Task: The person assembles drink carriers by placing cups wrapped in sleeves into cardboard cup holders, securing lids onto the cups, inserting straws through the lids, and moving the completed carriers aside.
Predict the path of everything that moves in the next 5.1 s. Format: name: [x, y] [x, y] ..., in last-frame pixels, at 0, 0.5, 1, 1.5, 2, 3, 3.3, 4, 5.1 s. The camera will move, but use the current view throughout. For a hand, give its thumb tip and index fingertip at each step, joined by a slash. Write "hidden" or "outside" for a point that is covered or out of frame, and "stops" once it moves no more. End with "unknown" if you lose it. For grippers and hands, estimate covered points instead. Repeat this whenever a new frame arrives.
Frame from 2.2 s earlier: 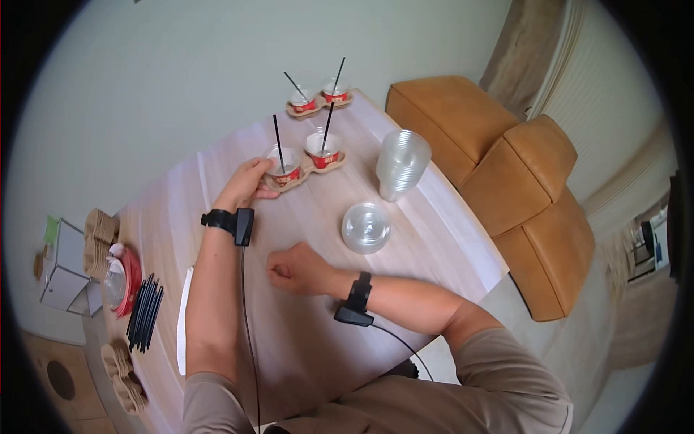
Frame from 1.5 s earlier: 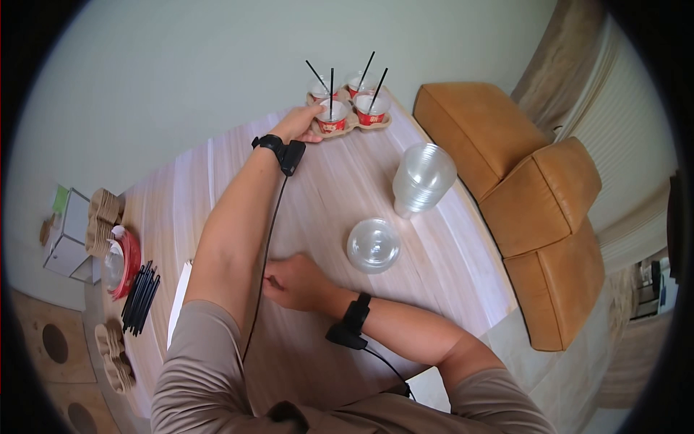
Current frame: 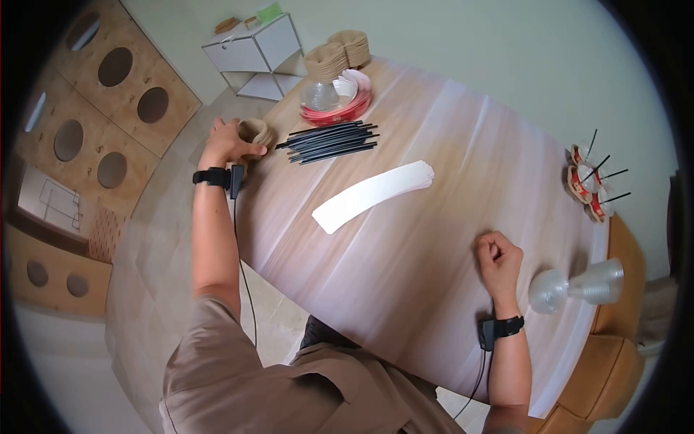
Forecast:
brown cardboard two-cup holder: [245, 142] [245, 141] [346, 110] [493, 219] [494, 188] [507, 182] [516, 198] [529, 216] [524, 200]
left hand: [260, 153]/[235, 122] [261, 149]/[238, 123] [352, 145]/[344, 80] [474, 231]/[500, 186] [449, 160]/[461, 171] [468, 175]/[474, 158] [472, 199]/[496, 169] [479, 200]/[510, 183] [490, 191]/[499, 175]
right hand: [483, 240]/[481, 244] [482, 241]/[481, 247] [482, 240]/[479, 244] [502, 230]/[503, 226] [544, 191]/[532, 201] [539, 203]/[539, 195] [542, 202]/[546, 214] [551, 204]/[560, 219] [548, 205]/[553, 213]

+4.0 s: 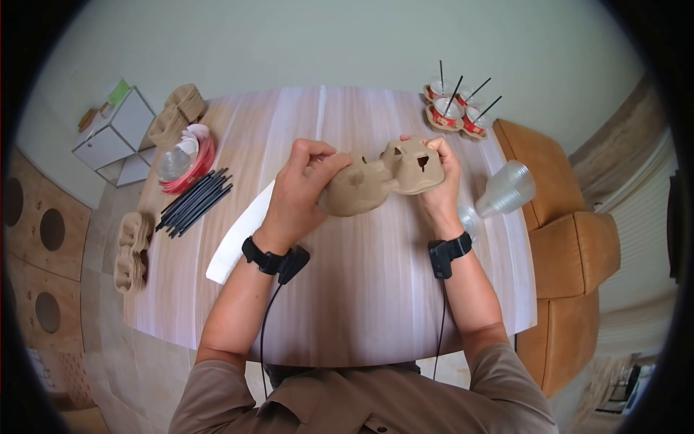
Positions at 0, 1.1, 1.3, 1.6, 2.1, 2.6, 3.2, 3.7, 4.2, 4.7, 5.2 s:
brown cardboard two-cup holder: [383, 178] [375, 166] [362, 160] [354, 173] [346, 180] [344, 182] [348, 183] [326, 173] stops
clear plastic cup: [514, 182] [514, 182] [514, 182] [514, 182] [514, 182] [514, 183] [515, 184] [538, 174] [364, 186] [358, 198] [354, 205]
red and gold paper cup sleeve: [241, 230] [241, 230] [241, 230] [241, 230] [241, 230] hidden hidden hidden [246, 222] [243, 217] [268, 176]
left hand: [330, 189]/[345, 161] [335, 177]/[334, 158] [324, 163]/[326, 155] [322, 175]/[317, 162] [317, 185]/[313, 170] [308, 183]/[301, 166] [327, 208]/[315, 159] [296, 178]/[275, 147] [273, 217]/[261, 195] [269, 209]/[255, 190] [248, 156]/[272, 116]
right hand: [410, 152]/[425, 160] [408, 155]/[416, 160] [404, 158]/[403, 159] [394, 172]/[392, 180] [384, 179]/[387, 180] [489, 141]/[486, 142] [526, 176]/[527, 174] [558, 161]/[556, 162] [385, 167]/[388, 173] [372, 179]/[378, 185] [376, 162]/[381, 166]

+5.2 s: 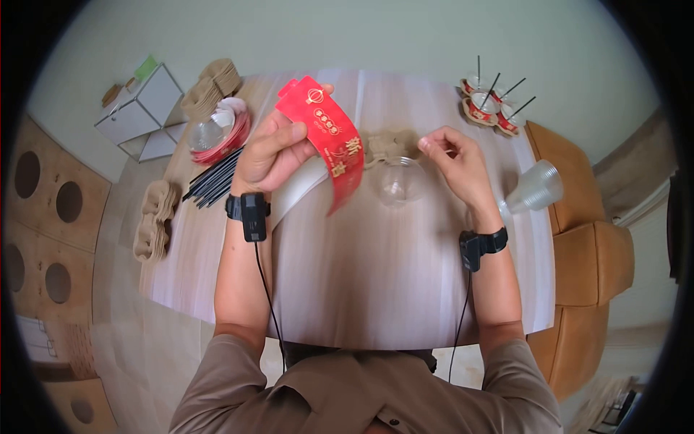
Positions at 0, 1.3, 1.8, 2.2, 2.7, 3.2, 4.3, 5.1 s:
red and gold paper cup sleeve: [336, 138] [406, 154] [402, 153] [400, 156] [399, 157] [393, 164] [389, 168] [379, 164]
left hand: [301, 123]/[323, 89] [339, 136]/[346, 150] [331, 135]/[338, 156] [327, 122]/[340, 152] [339, 144]/[344, 157] [356, 169]/[351, 169] [356, 171]/[351, 173] [336, 170]/[333, 168]
right hand: [420, 145]/[423, 150] [436, 161]/[436, 162] [439, 156]/[437, 156] [437, 157]/[435, 157] [436, 156]/[432, 157] [428, 160]/[424, 161] stops

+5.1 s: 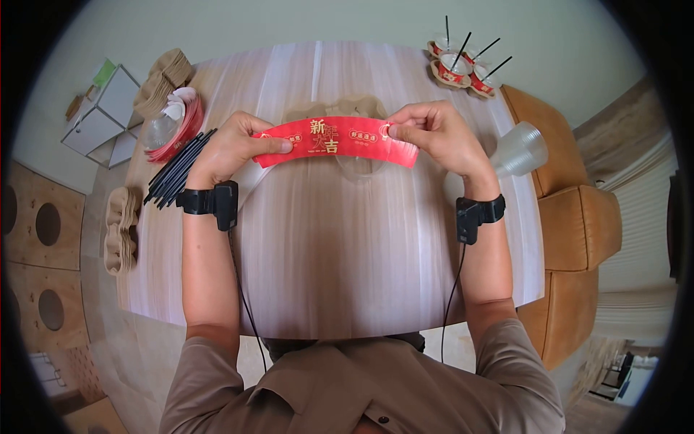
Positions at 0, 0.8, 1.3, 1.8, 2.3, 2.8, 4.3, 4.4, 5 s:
clear plastic cup: [359, 155] [359, 155] [359, 155] [359, 155] [359, 155] [359, 155] [360, 184] [360, 183] [370, 177]
red and gold paper cup sleeve: [331, 136] [330, 140] [334, 144] [338, 161] [360, 187] [345, 181] [351, 203] [350, 202] [361, 192]
left hand: [289, 148]/[286, 147] [294, 153]/[289, 152] [291, 160]/[287, 158] [293, 176]/[294, 171] [316, 207]/[310, 199] [310, 178]/[306, 174] [343, 164]/[349, 167] [347, 161]/[347, 171] [360, 150]/[363, 171]
right hand: [391, 132]/[386, 132] [392, 135]/[388, 134] [398, 137]/[394, 138] [411, 150]/[393, 148] [420, 167]/[417, 169] [375, 138]/[393, 146] [361, 170]/[357, 151] [361, 170]/[357, 153] [375, 160]/[372, 152]

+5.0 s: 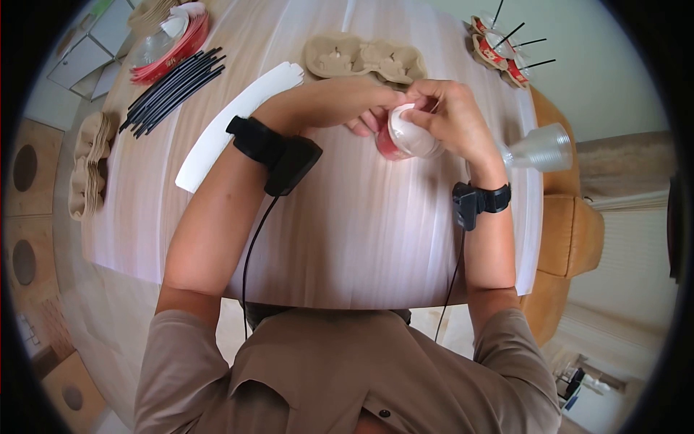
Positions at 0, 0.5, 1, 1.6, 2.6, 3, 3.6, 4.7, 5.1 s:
brown cardboard two-cup holder: [363, 60] [363, 60] [392, 101] [400, 112] [396, 68] stops
clear plastic cup: [411, 131] [414, 122] [456, 111] [440, 115] [439, 117] [439, 118] [441, 116] [440, 113] [446, 62]
red and gold paper cup sleeve: [389, 145] [391, 136] [444, 119] [436, 133] [433, 137] [432, 137] [433, 136] [433, 132] [440, 79]
left hand: [405, 98]/[397, 123] [387, 81]/[384, 69] [358, 116]/[360, 114] [402, 110]/[400, 92] [413, 110]/[415, 105] [411, 110]/[413, 106] [413, 112]/[413, 107] [386, 129]/[386, 101] [366, 113]/[360, 97]
right hand: [410, 115]/[409, 105] [412, 111]/[414, 103] [450, 97]/[454, 92] [435, 103]/[439, 97] [434, 106]/[440, 103] [430, 104]/[441, 105] [433, 109]/[435, 103] [437, 100]/[442, 98] [577, 129]/[578, 130]

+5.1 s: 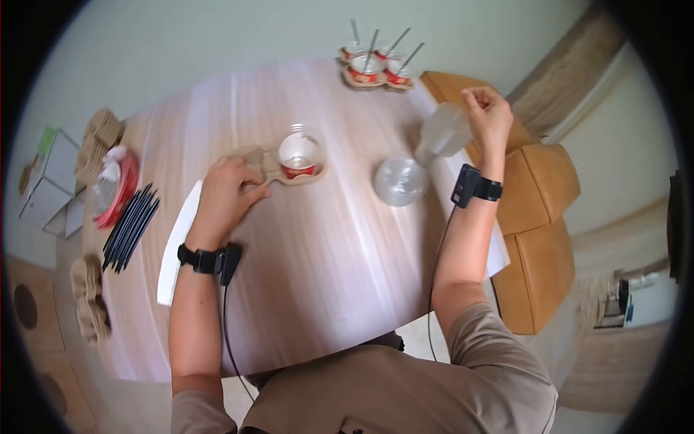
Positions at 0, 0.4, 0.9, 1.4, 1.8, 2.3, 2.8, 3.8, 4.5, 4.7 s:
clear plastic cup: [449, 127] [448, 127] [455, 117] [300, 158] [287, 172] [287, 180] [278, 185] stops
red and gold paper cup sleeve: [177, 239] [177, 239] [177, 239] [181, 228] [181, 227] [164, 188] [213, 143] [241, 139] [241, 145] [241, 146]
left hand: [267, 196]/[257, 187] [260, 185]/[258, 172] [260, 172]/[259, 159] [212, 219]/[191, 193] [206, 218]/[192, 198] [182, 189]/[186, 157] [167, 152]/[176, 105] [201, 165]/[204, 154] [208, 175]/[211, 167] [209, 175]/[213, 167]
right hand: [463, 93]/[466, 93] [460, 119]/[463, 119] [470, 106]/[469, 108] [303, 138]/[315, 146] [295, 153]/[307, 156] [292, 160]/[314, 160] [276, 165]/[266, 162] [312, 125]/[319, 135] stops

